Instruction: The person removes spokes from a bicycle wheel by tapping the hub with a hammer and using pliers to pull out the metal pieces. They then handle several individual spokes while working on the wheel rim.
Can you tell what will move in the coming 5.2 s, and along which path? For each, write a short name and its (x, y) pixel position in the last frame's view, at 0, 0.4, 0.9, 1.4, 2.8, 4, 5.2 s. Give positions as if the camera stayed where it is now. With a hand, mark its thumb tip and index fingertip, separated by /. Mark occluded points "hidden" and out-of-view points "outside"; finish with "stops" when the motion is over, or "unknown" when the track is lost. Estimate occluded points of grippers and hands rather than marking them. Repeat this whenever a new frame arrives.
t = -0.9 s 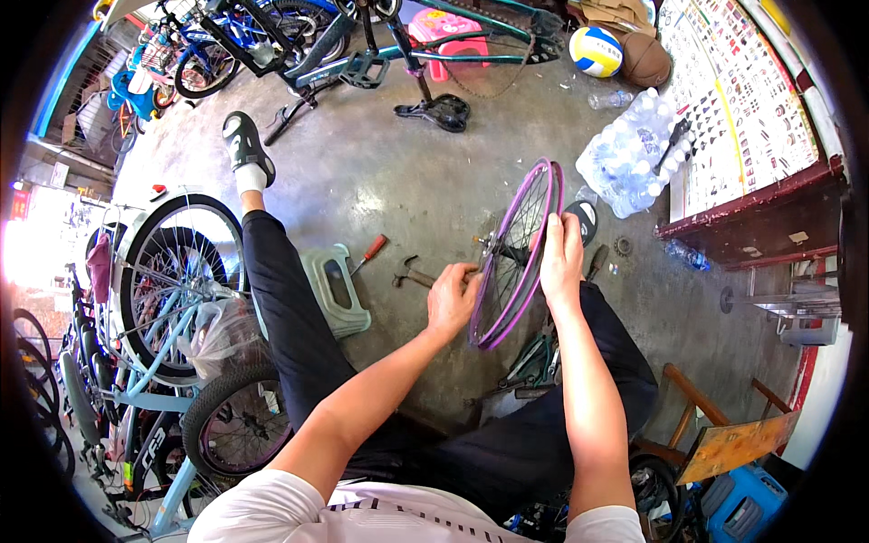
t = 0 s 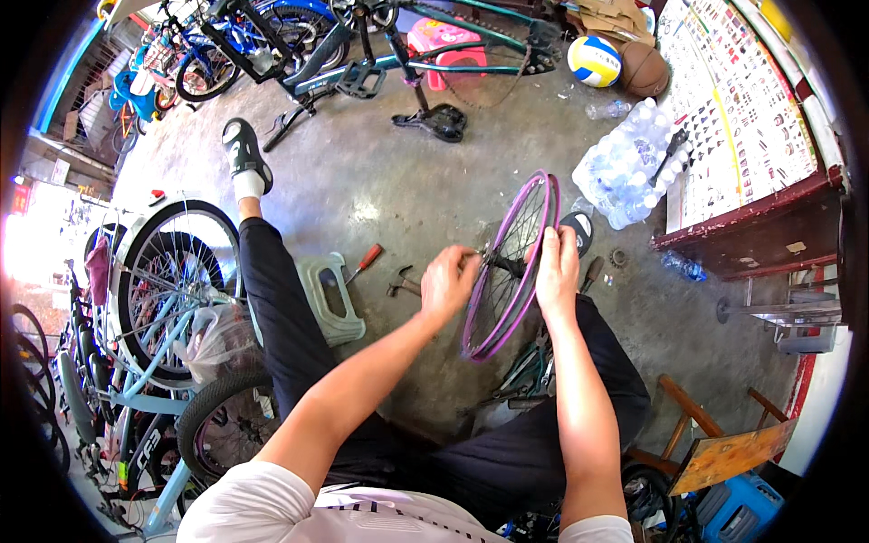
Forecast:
purple-rimmed bicycle wheel: (511, 266) (508, 265) (504, 243) (501, 263) (503, 258) (509, 258) (514, 258)
silver brake disc rotor: (485, 259) (482, 254) (475, 241) (477, 251) (489, 259) (487, 266) (421, 264)
left hand: (478, 258)/(469, 253) (481, 283)/(475, 281) (477, 270)/(471, 268) (482, 287)/(475, 288) (476, 216)/(465, 230) (467, 265)/(463, 269) (426, 275)/(425, 270)

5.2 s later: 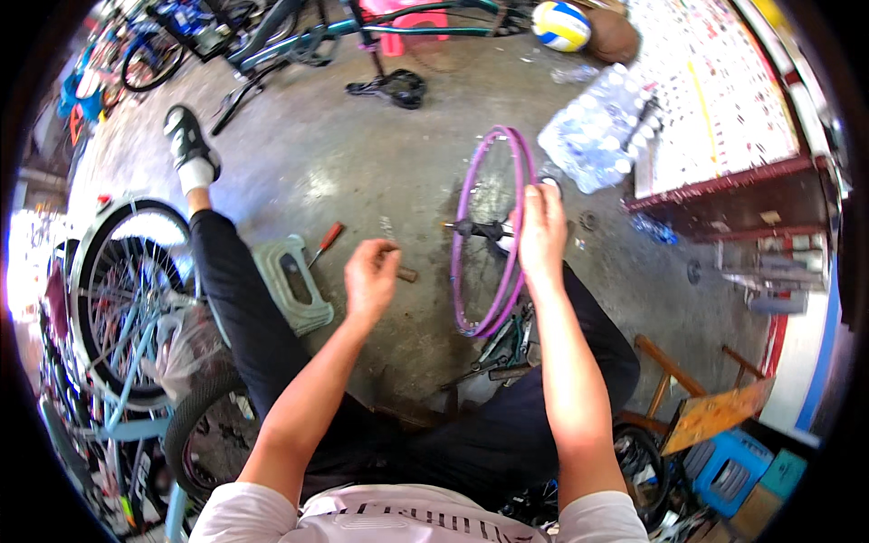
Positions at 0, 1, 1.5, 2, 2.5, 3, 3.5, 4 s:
purple-rimmed bicycle wheel: (492, 231) (504, 178) (506, 187) (506, 182) (525, 228) (483, 225) (430, 193) (412, 186)
silver brake disc rotor: (388, 240) (587, 211) (581, 219) (597, 236) (591, 243) (591, 243) hidden hidden
left hand: (396, 253)/(395, 248) (613, 202)/(613, 201) (605, 205)/(606, 203) (631, 219)/(623, 209) (598, 142)/(592, 138) (383, 292)/(384, 288) (378, 267)/(377, 262) (374, 248)/(374, 242)
right hand: (531, 189)/(521, 197) (462, 210)/(471, 203) (468, 223)/(471, 218) (468, 217)/(469, 215) (552, 183)/(541, 192) (543, 177)/(530, 189) (486, 137)/(476, 144) (449, 130)/(453, 136)

